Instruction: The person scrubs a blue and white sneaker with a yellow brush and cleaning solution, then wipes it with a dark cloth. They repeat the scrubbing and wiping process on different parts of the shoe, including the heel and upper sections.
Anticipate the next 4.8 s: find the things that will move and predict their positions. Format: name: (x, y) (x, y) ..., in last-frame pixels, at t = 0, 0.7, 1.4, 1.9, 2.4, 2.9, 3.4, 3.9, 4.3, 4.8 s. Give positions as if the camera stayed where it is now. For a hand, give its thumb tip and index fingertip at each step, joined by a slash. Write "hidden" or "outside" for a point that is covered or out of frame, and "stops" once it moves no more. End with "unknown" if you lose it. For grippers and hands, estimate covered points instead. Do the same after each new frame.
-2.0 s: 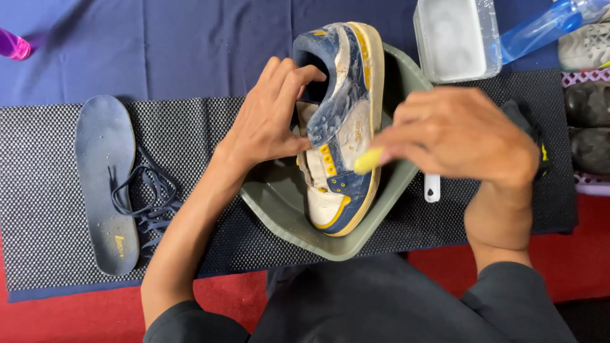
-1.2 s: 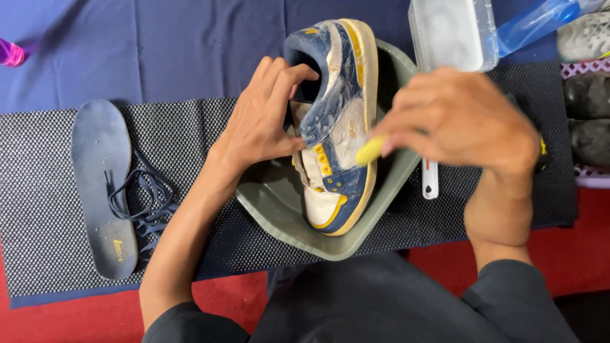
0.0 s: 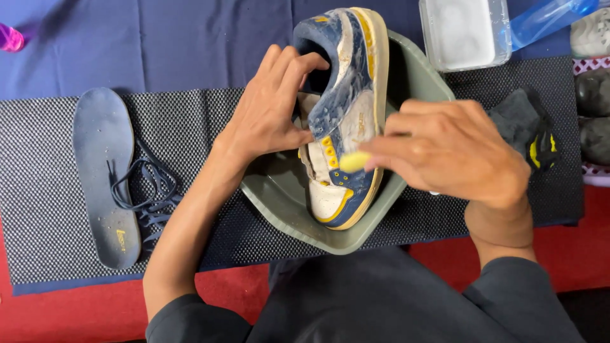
yellow brush: (386, 152) (398, 113) (405, 107) (404, 93) (425, 69) (425, 91) (417, 80) (416, 66) (407, 91) (396, 100)
right hand: (363, 164)/(367, 140) (349, 121)/(353, 123) (362, 123)/(358, 118) (391, 96)/(380, 89) (405, 74)/(398, 70) (401, 106)/(390, 101) (397, 85)/(387, 78) (401, 67)/(383, 63) (386, 99)/(369, 91) (377, 107)/(361, 98)

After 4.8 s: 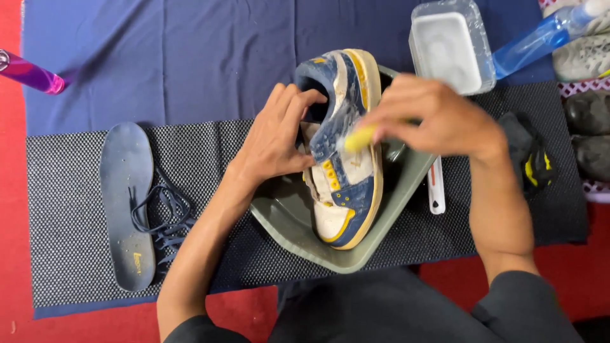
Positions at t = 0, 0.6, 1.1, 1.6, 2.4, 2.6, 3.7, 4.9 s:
yellow brush: (388, 128) (403, 134) (374, 170) (369, 190) (378, 191) (378, 180) (381, 151) (390, 173)
left hand: (313, 154)/(321, 102) (328, 156)/(320, 103) (330, 158)/(319, 107) (331, 155)/(316, 109) (335, 165)/(316, 111) (338, 166)/(316, 111) (337, 165)/(317, 109) (328, 167)/(316, 109)
right hand: (372, 133)/(357, 126) (388, 154)/(379, 133) (351, 186)/(341, 174) (346, 186)/(336, 187) (348, 194)/(347, 185) (357, 196)/(344, 182) (351, 173)/(348, 152) (382, 186)/(367, 175)

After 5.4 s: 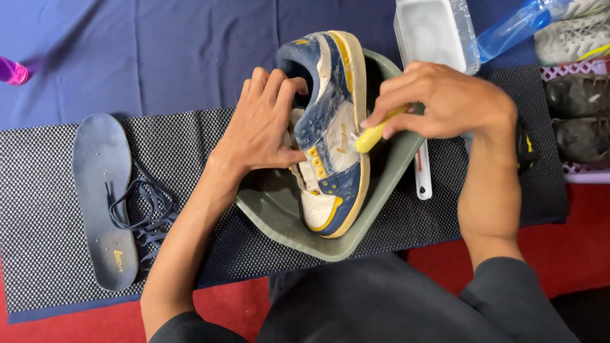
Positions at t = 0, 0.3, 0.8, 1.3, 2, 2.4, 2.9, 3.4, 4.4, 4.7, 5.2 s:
yellow brush: (390, 118) (411, 78) (398, 92) (510, 8) (501, 59) (490, 49) (474, 48) (481, 50) (495, 46) (491, 42) (489, 44)
right hand: (380, 135)/(365, 129) (385, 91)/(374, 85) (371, 114)/(360, 106) (467, 41)/(468, 10) (460, 88)/(456, 68) (471, 70)/(457, 59) (460, 68)/(456, 58) (463, 68)/(460, 60) (466, 64)/(459, 59) (464, 61)/(458, 57) (461, 61)/(456, 55)

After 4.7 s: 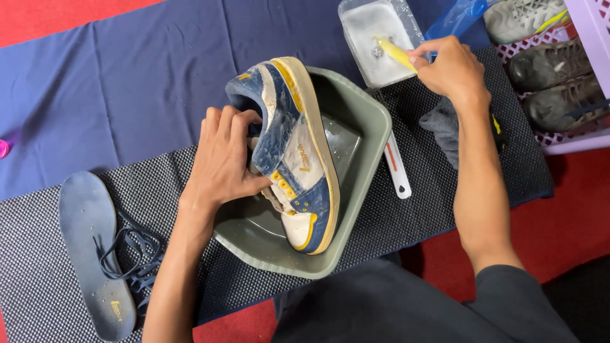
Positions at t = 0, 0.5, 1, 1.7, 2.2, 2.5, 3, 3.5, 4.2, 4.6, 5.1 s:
yellow brush: (403, 57) (404, 58) (411, 35) (376, 64) stops
dark gray cloth: (446, 128) (446, 128) (446, 128) (446, 128) (493, 120) (419, 84) (255, 71) (259, 80) (290, 43) (282, 85) (279, 58)
left hand: (279, 172)/(256, 123) (281, 171)/(255, 124) (277, 171)/(255, 125) (283, 171)/(253, 124) (284, 170)/(255, 125) (286, 172)/(260, 116) (287, 177)/(251, 99) (286, 177)/(247, 99) stops
right hand: (415, 61)/(409, 57) (413, 61)/(408, 56) (444, 38)/(427, 34) (448, 130)/(468, 93) (546, 104)/(499, 85) (449, 68)/(461, 30) (270, 76)/(244, 59) (287, 102)/(252, 64) (314, 46)/(298, 20) (313, 107)/(284, 76) (294, 58)/(284, 44)

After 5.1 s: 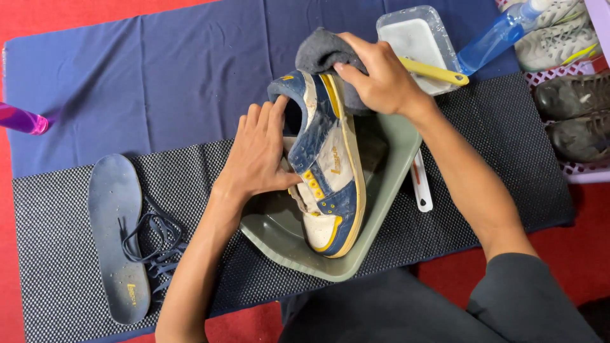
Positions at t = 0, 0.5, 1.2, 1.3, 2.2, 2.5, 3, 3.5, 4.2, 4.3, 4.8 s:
dark gray cloth: (329, 62) (351, 105) (366, 82) (339, 95) (384, 98) (328, 49) (317, 92) (308, 82) (341, 60) (319, 51) (350, 49)
right hand: (336, 64)/(327, 51) (359, 117)/(346, 97) (360, 86)/(351, 55) (338, 103)/(326, 75) (409, 80)/(398, 50) (339, 46)/(324, 6) (332, 98)/(314, 77) (323, 87)/(309, 68) (353, 61)/(352, 50) (335, 54)/(318, 27) (365, 31)/(359, 13)

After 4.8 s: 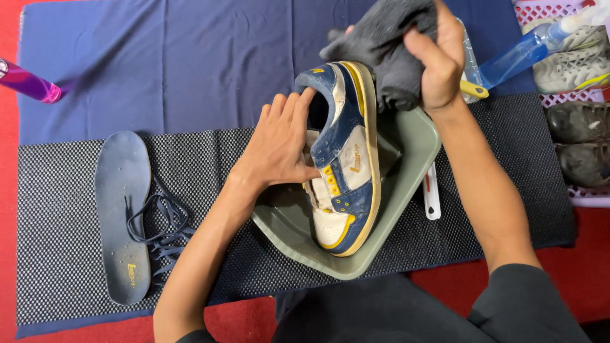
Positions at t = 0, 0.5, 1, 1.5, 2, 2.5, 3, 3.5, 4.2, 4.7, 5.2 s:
dark gray cloth: (389, 48) (354, 86) (394, 54) (357, 135) (435, 89) (369, 161) (365, 144) (422, 156) (541, 163) (448, 167) (478, 169)
left hand: (326, 175)/(311, 91) (322, 174)/(309, 91) (333, 172)/(312, 89) (331, 172)/(310, 85) (335, 176)/(311, 85) (336, 175)/(312, 86) (335, 174)/(311, 86) (327, 172)/(311, 91) (338, 168)/(313, 91) stops
right hand: (405, 32)/(401, 13) (359, 90)/(335, 68) (406, 51)/(400, 32) (349, 174)/(334, 156) (446, 91)/(446, 65) (372, 181)/(361, 164) (369, 162)/(354, 140) (443, 150)/(430, 131) (590, 144)/(582, 123) (438, 207)/(447, 167) (512, 178)/(537, 162)

